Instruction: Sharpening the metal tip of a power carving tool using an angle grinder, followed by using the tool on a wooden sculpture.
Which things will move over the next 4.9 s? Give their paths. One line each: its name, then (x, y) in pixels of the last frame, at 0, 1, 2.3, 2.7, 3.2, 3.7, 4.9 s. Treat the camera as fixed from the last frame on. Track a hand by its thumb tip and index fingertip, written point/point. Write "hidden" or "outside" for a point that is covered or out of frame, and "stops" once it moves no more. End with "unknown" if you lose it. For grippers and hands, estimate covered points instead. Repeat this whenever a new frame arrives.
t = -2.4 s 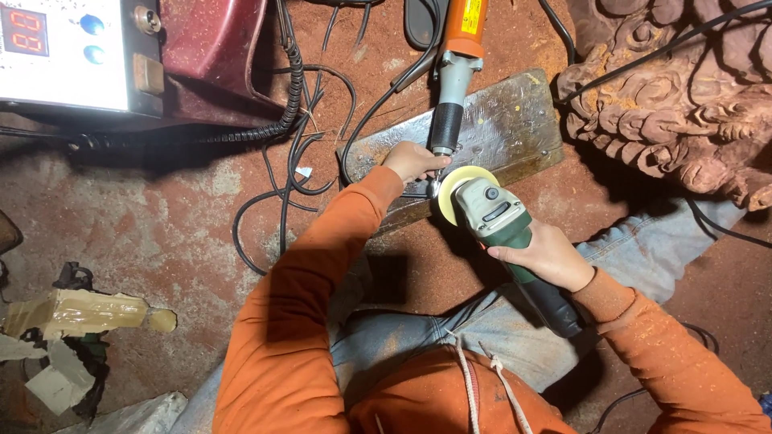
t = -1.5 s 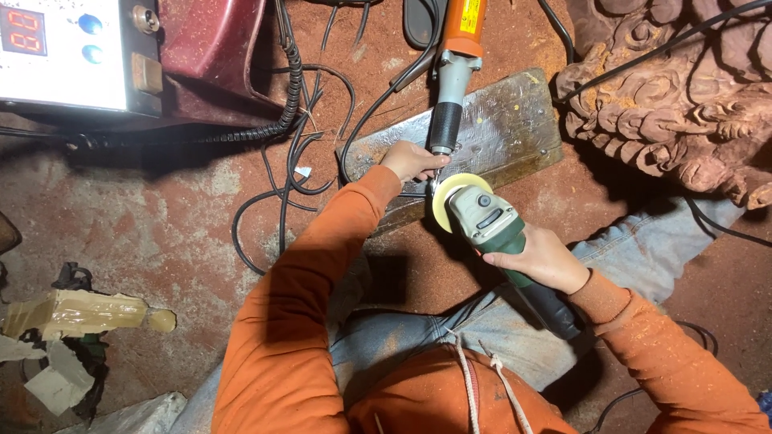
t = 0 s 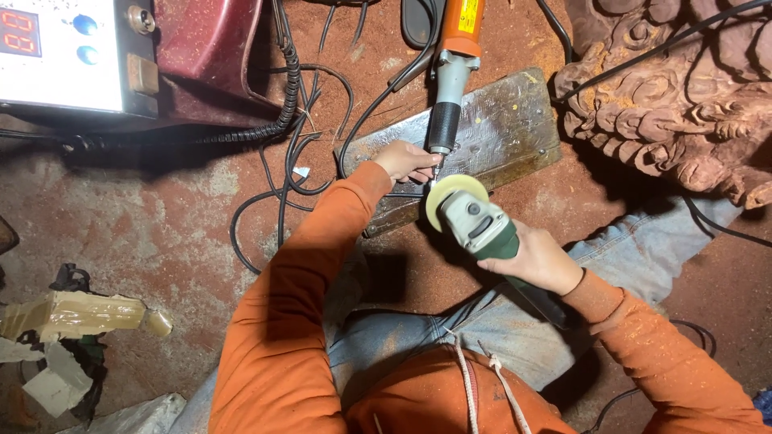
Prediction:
green angle grinder: (498, 246) (506, 231) (500, 256) (493, 261) (500, 239) (496, 259) (500, 237)
right hand: (470, 262)/(493, 235) (475, 242)/(504, 223) (470, 272)/(495, 246) (472, 283)/(494, 255) (472, 256)/(497, 234) (476, 283)/(497, 250) (472, 252)/(496, 229)

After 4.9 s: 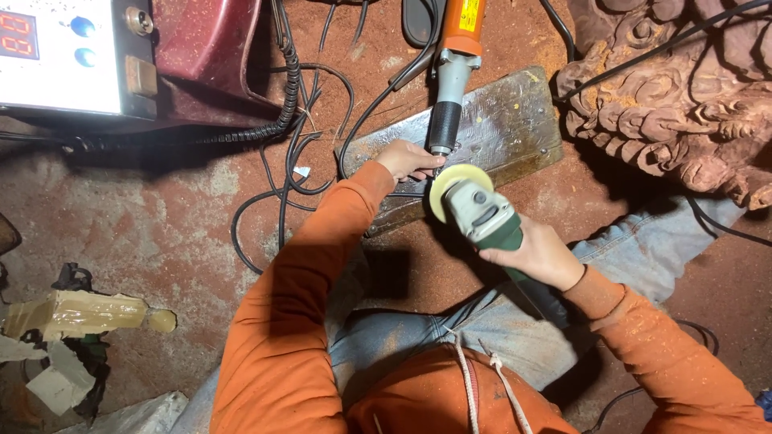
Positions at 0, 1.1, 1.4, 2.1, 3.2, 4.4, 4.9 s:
green angle grinder: (502, 237) (540, 262) (614, 325) outside outside (189, 330) (198, 333)
left hand: (446, 160)/(436, 163) (444, 159)/(431, 160) (417, 161)/(393, 155) (616, 433)/(616, 376) (535, 315)/(543, 222) (228, 291)/(191, 311) unknown
right hand: (473, 253)/(498, 230) (506, 253)/(513, 236) (579, 302)/(571, 265) (708, 414)/(681, 354) (567, 317)/(572, 246) (516, 247)/(522, 217) (511, 254)/(517, 227)

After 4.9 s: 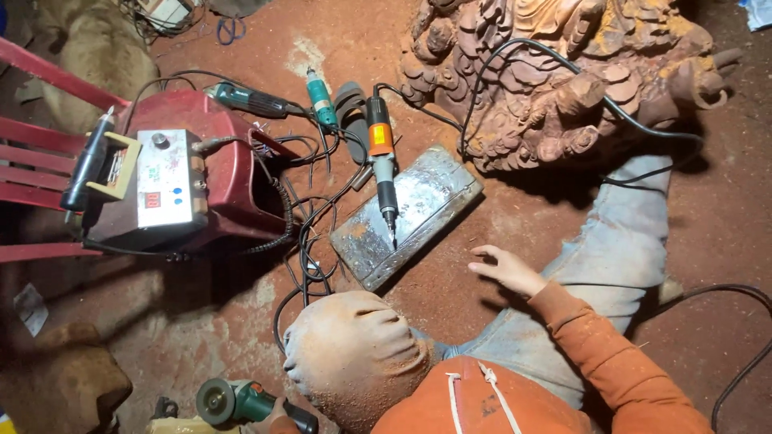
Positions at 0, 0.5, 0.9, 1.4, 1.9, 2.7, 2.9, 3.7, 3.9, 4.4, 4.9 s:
green angle grinder: (249, 408) (251, 405) (254, 405) hidden hidden hidden hidden (216, 398) stops
orange and grey power carving tool: (381, 151) (381, 151) (381, 151) (381, 151) (378, 156) (377, 155) (377, 156) (378, 157) (379, 157) (381, 158) (407, 140)
right hand: (468, 267)/(473, 250) (477, 268)/(480, 254) (480, 263)/(480, 249) (475, 242)/(473, 228) (478, 241)/(477, 233) (480, 241)/(478, 235) (480, 241)/(478, 235) (483, 242)/(481, 235) (486, 245)/(484, 238) (493, 255)/(493, 253) (537, 273)/(531, 267)

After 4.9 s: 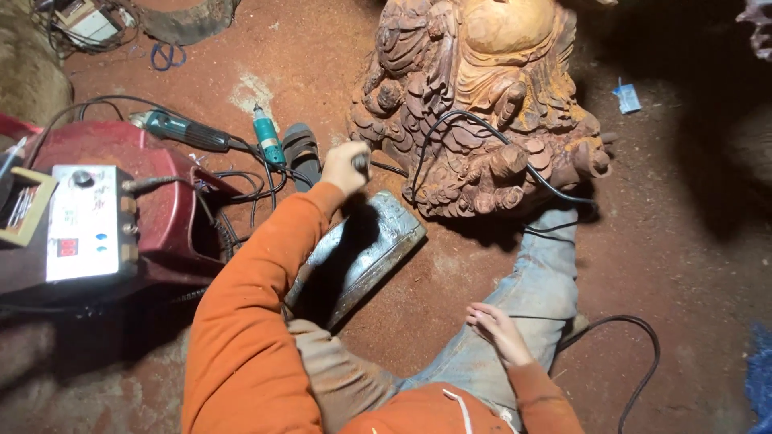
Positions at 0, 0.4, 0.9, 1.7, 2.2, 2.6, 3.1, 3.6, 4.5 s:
orange and grey power carving tool: (358, 183) (339, 194) (414, 364) (451, 348) (457, 341) (459, 341) (431, 191) (330, 166) (338, 166)
black power cord of the carving tool: (464, 113) (464, 113) (464, 113) (464, 113) (464, 113) (464, 113) (464, 113) (464, 113) outside
left hand: (366, 169)/(370, 163) (347, 176)/(339, 169) (412, 330)/(411, 310) (419, 237)/(432, 222) (439, 238)/(433, 222) (444, 236)/(430, 226) (450, 245)/(422, 200) (342, 214)/(340, 195) (333, 219)/(365, 168)
right hand: (477, 313)/(471, 306) (570, 346)/(565, 331) (404, 404)/(395, 321) (448, 378)/(435, 341) (456, 370)/(445, 331) (456, 369)/(446, 329) (411, 215)/(415, 182) (508, 179)/(520, 147) (398, 27)/(397, 63)

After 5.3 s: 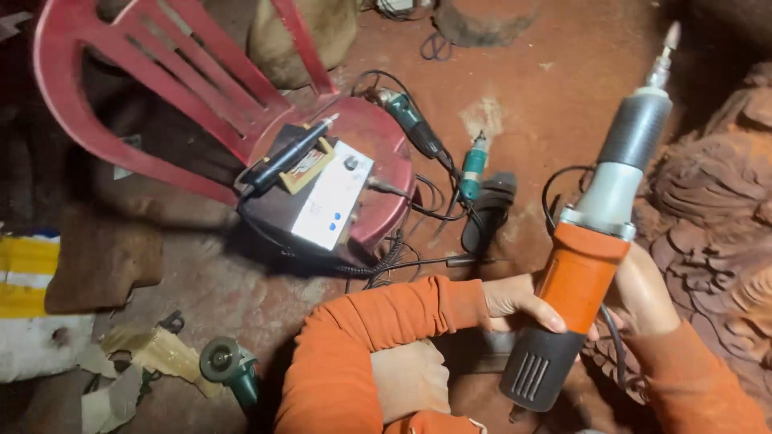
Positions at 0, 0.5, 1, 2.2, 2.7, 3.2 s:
orange and grey power carving tool: (589, 247) (546, 206) (517, 205) (519, 182) (513, 209) (517, 202)
black power cord of the carving tool: (609, 325) (554, 296) (526, 281) (585, 254) (536, 240) (590, 189)
left hand: (567, 336)/(596, 291) (535, 283)/(552, 263) (511, 282)/(531, 249) (517, 256)/(537, 219) (508, 294)/(543, 250) (518, 269)/(529, 219)

